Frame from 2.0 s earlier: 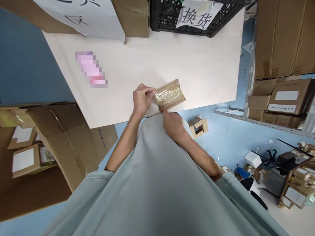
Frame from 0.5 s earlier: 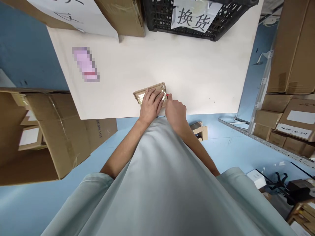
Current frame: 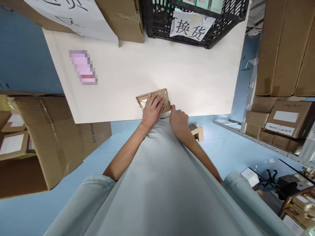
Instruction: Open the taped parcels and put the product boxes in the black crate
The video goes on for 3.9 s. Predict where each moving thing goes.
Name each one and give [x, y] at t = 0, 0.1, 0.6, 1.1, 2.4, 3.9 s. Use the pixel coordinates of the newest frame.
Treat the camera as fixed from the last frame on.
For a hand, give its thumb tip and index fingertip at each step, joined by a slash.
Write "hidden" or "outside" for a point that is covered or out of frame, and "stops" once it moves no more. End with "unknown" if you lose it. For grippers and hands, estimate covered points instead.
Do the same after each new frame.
small cardboard parcel: [154, 102] [154, 102] [145, 105] [137, 108] [153, 103] [154, 104]
red and black utility knife: [171, 107] [172, 107] [177, 102] [163, 104] [145, 105] [183, 106]
left hand: [164, 104]/[167, 99] [164, 104]/[167, 99] [151, 110]/[154, 103] [133, 114]/[127, 108] [141, 107]/[141, 98] [140, 106]/[138, 98]
right hand: [174, 112]/[173, 107] [176, 113]/[174, 109] [175, 100]/[173, 101] [160, 101]/[161, 105] [153, 105]/[150, 104] [182, 107]/[178, 108]

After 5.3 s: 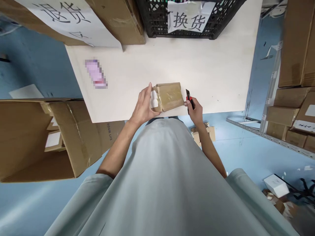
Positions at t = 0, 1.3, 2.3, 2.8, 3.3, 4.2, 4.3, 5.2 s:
small cardboard parcel: [167, 97] [150, 105] [150, 106] [154, 106] stops
red and black utility knife: [190, 101] [134, 116] [127, 117] hidden hidden [170, 108] [170, 107] [165, 112]
left hand: [163, 112]/[151, 82] [143, 100]/[142, 98] [144, 101]/[142, 99] [142, 101]/[143, 99] [142, 102]/[141, 101] [162, 106]/[163, 99] [162, 106]/[163, 99] [163, 107]/[167, 101]
right hand: [188, 99]/[185, 99] [144, 119]/[148, 109] [141, 120]/[145, 115] unknown

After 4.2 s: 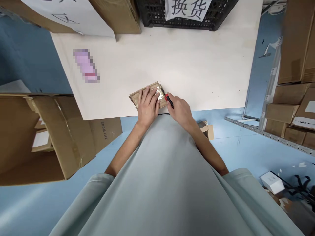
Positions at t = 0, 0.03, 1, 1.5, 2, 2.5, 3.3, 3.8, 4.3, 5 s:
small cardboard parcel: [148, 98] [148, 97] [150, 98] [151, 100] [150, 101] [151, 100] [147, 99] [139, 100] [143, 96] [159, 88]
red and black utility knife: [169, 100] [167, 99] [144, 106] [138, 108] [144, 109] [165, 98] [191, 86] [183, 85] [175, 89] [175, 89]
left hand: [160, 101]/[160, 94] [160, 101]/[160, 93] [160, 102]/[164, 95] [161, 108]/[166, 101] [160, 105]/[165, 101] [159, 105]/[162, 101] [153, 105]/[157, 100] [130, 107]/[134, 98] [120, 101]/[125, 95] [152, 97]/[153, 90]

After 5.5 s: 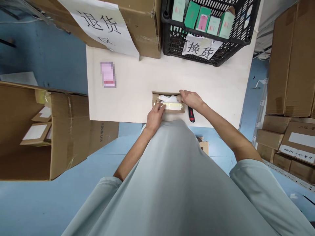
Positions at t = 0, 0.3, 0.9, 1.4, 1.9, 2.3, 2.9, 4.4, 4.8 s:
white packing paper: [168, 99] [168, 99] [168, 99] [168, 99] [168, 99] [168, 99] [168, 99] [170, 106] [156, 100]
left hand: [162, 110]/[166, 105] [161, 111]/[165, 104] [156, 118]/[160, 121] [163, 118]/[163, 111] [154, 109]/[152, 106] [151, 110]/[153, 106] [155, 110]/[149, 95] [163, 107]/[169, 106] [148, 104]/[155, 102]
right hand: [182, 97]/[180, 94] [184, 87]/[181, 86] [183, 88]/[181, 87] [180, 104]/[179, 104] [180, 110]/[183, 108] [176, 111]/[174, 108] [178, 115]/[184, 105] [178, 116]/[184, 103] [164, 110]/[167, 94]

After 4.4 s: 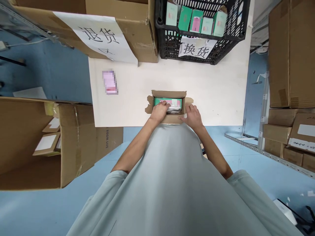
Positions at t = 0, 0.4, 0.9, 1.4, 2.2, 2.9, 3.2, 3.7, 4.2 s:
small cardboard parcel: [168, 107] [158, 106] [139, 101] [159, 104] [170, 109] [174, 115] [158, 126] stops
white packing paper: [171, 106] [157, 102] [133, 102] [133, 107] stops
green and pink product box: [169, 103] [169, 103] [169, 103] [169, 103] [168, 107] [175, 97] [166, 83] [164, 83] [166, 88]
left hand: [164, 108]/[170, 107] [149, 106]/[155, 103] [132, 108]/[135, 107] [144, 103]/[144, 96] [167, 111]/[170, 105] [167, 106]/[167, 95] [170, 86]/[160, 82] unknown
right hand: [179, 116]/[184, 103] [165, 111]/[167, 95] [144, 108]/[140, 97] [173, 113]/[174, 104] [179, 120]/[179, 106] [179, 112]/[186, 99] [166, 112]/[177, 95] [166, 102]/[174, 83] [176, 103]/[172, 99]

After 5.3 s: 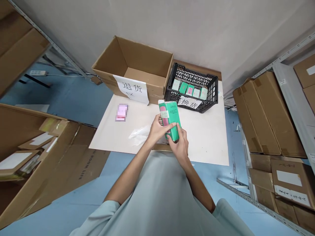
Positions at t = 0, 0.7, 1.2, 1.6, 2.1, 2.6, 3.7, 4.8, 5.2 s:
small cardboard parcel: [161, 145] [161, 145] [161, 145] [161, 145] [161, 145] [161, 145] [161, 145] [161, 145] [166, 141]
green and pink product box: [170, 120] [168, 124] [168, 123] [173, 123] [171, 129] [171, 127] [181, 108] [179, 84] [179, 84]
left hand: [174, 123]/[166, 116] [170, 124]/[168, 120] [174, 125]/[165, 117] [171, 123]/[166, 117] [169, 125]/[171, 125] [176, 127]/[169, 121] [183, 111]/[178, 108] [145, 116]/[143, 113] [144, 145]/[138, 131]
right hand: [168, 135]/[176, 122] [178, 133]/[171, 131] [168, 138]/[175, 126] [172, 135]/[179, 128] [179, 135]/[170, 133] [172, 137]/[173, 131] [184, 112]/[184, 107] [175, 105]/[173, 107] [168, 127]/[167, 127]

